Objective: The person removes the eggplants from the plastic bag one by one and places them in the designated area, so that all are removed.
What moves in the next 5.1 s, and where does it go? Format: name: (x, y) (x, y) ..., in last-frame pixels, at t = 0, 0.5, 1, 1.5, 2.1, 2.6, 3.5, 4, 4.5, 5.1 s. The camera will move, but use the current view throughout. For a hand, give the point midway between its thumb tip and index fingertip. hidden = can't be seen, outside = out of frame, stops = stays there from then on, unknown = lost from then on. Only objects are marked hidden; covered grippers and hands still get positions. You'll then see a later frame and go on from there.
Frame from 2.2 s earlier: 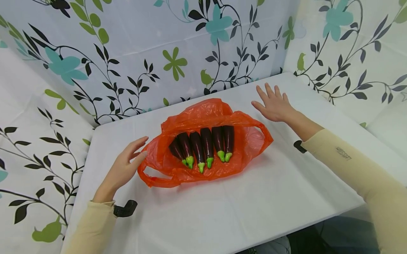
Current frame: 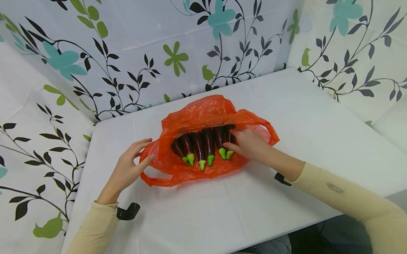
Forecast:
dark purple eggplant: (230, 136) (230, 136) (230, 137) (230, 136) (231, 136) (233, 136) (238, 134) (241, 138) (234, 145) (241, 129)
right hand: (223, 141) (223, 136) (223, 134) (222, 133) (224, 134) (226, 136) (229, 132) (230, 138) (229, 147) (244, 133)

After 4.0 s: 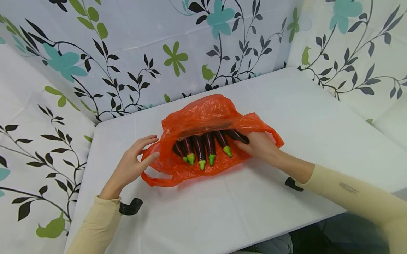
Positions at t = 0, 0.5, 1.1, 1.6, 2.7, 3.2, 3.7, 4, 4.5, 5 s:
dark purple eggplant: (241, 138) (234, 144) (241, 128) (265, 91) (263, 101) (259, 105) (259, 107) (259, 107) (258, 106) (255, 106)
right hand: (230, 137) (228, 146) (243, 132) (267, 93) (261, 100) (257, 104) (257, 106) (257, 107) stops

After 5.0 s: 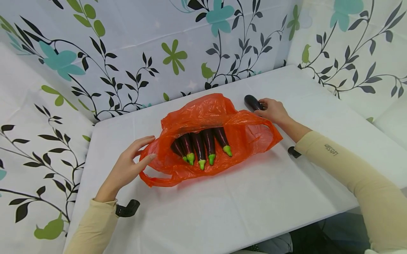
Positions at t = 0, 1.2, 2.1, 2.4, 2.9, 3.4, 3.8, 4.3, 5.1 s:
right hand: (254, 107) (258, 103) (260, 97) (250, 111) (235, 130) (226, 140) (224, 139) (221, 137) (215, 136)

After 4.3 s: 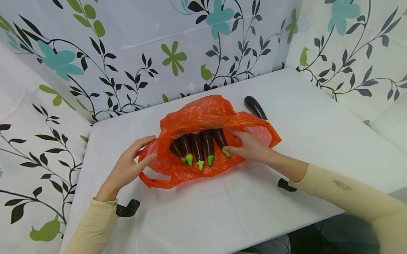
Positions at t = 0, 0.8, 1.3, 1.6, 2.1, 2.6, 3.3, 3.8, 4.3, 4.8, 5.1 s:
right hand: (220, 139) (214, 137) (213, 136) (212, 137) (211, 137) (211, 137) (211, 137) (210, 138) (212, 138) (214, 139) (216, 139)

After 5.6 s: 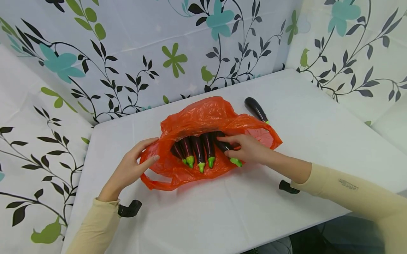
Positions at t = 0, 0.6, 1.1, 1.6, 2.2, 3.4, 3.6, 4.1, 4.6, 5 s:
dark purple eggplant: (225, 145) (221, 150) (229, 136) (247, 107) (267, 89) (277, 101) (276, 103) (275, 105) (271, 106) (270, 106)
right hand: (218, 146) (218, 155) (228, 142) (245, 110) (264, 90) (272, 100) (271, 102) (269, 105) (266, 106) (265, 106)

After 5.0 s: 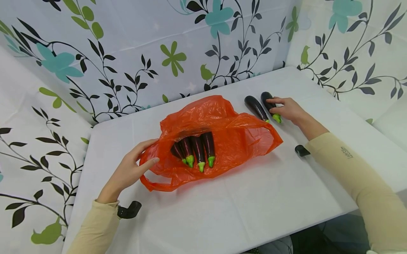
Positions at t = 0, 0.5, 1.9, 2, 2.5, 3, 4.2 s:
right hand: (265, 105) (266, 105) (264, 97) (265, 96) (267, 92) (258, 101) (228, 144)

